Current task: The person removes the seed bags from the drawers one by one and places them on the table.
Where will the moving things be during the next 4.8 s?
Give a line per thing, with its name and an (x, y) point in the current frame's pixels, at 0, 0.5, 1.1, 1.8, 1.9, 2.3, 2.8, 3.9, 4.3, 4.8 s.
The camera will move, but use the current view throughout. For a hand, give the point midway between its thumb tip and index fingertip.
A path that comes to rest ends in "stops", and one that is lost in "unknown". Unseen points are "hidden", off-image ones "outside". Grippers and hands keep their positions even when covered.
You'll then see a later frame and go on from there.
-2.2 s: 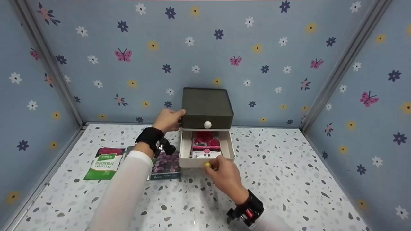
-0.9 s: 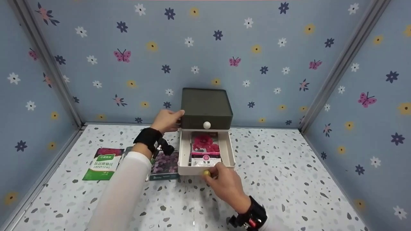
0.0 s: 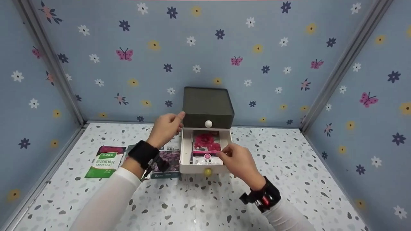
red flower seed bag: (207, 149) (207, 149) (207, 148) (207, 148) (207, 148) (208, 146) (209, 147) (225, 151) (237, 148) (251, 146)
left hand: (179, 117) (192, 135) (196, 144) (195, 146) (195, 146) (193, 141) (194, 147) (209, 149) (221, 150) (237, 154)
right hand: (215, 152) (215, 143) (214, 147) (212, 147) (213, 147) (212, 142) (215, 140) (232, 143) (243, 140) (257, 138)

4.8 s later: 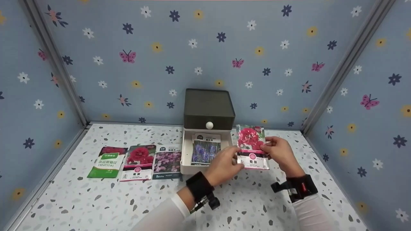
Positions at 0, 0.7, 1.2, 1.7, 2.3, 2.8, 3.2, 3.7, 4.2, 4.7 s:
red flower seed bag: (252, 148) (266, 150) (260, 156) (252, 159) (251, 156) (245, 154) stops
left hand: (238, 155) (255, 163) (251, 168) (250, 170) (246, 171) (240, 169) stops
right hand: (258, 139) (266, 144) (260, 151) (254, 153) (250, 152) (246, 149) (243, 147) (243, 149) stops

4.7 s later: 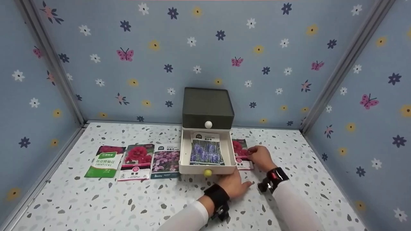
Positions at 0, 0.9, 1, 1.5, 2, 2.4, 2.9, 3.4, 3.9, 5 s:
left hand: (236, 168) (245, 180) (247, 182) (249, 181) (220, 147) (195, 142) (194, 149) (194, 152) (196, 153) (195, 149)
right hand: (243, 150) (245, 148) (246, 147) (240, 140) (228, 137) (214, 139) (214, 145) (214, 152) (212, 150) (213, 144)

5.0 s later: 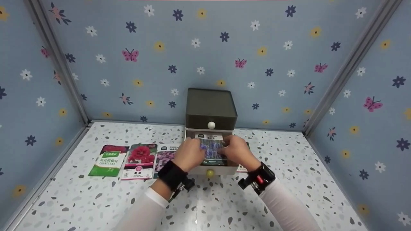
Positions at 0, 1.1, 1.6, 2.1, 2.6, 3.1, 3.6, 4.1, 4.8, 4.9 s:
lavender seed bag: (211, 149) (219, 152) (230, 153) (247, 152) (262, 155) (268, 157) stops
left hand: (198, 149) (207, 149) (217, 150) (234, 154) (250, 160) (257, 169) (258, 174) (257, 177) (255, 179) (255, 179)
right hand: (215, 145) (225, 145) (235, 145) (253, 143) (267, 145) (273, 148) stops

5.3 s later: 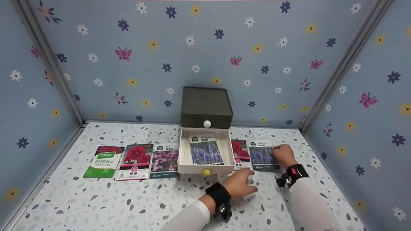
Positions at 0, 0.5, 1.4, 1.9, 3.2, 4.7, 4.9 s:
left hand: (251, 177) (252, 178) (242, 162) (208, 137) (192, 155) (192, 152) (192, 149)
right hand: (268, 148) (267, 148) (246, 136) (230, 133) (213, 146) (210, 140) (211, 139)

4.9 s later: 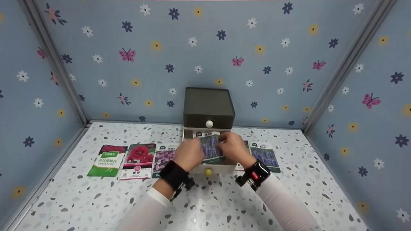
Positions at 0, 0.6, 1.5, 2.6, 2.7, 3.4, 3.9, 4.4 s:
lavender seed bag: (209, 147) (211, 146) (212, 151) (222, 155) (224, 155) (249, 155) (263, 153) (271, 153)
left hand: (194, 149) (195, 138) (197, 145) (206, 148) (208, 147) (230, 149) (245, 155) (255, 162)
right hand: (213, 139) (215, 140) (218, 147) (229, 148) (231, 148) (254, 148) (269, 146) (276, 146)

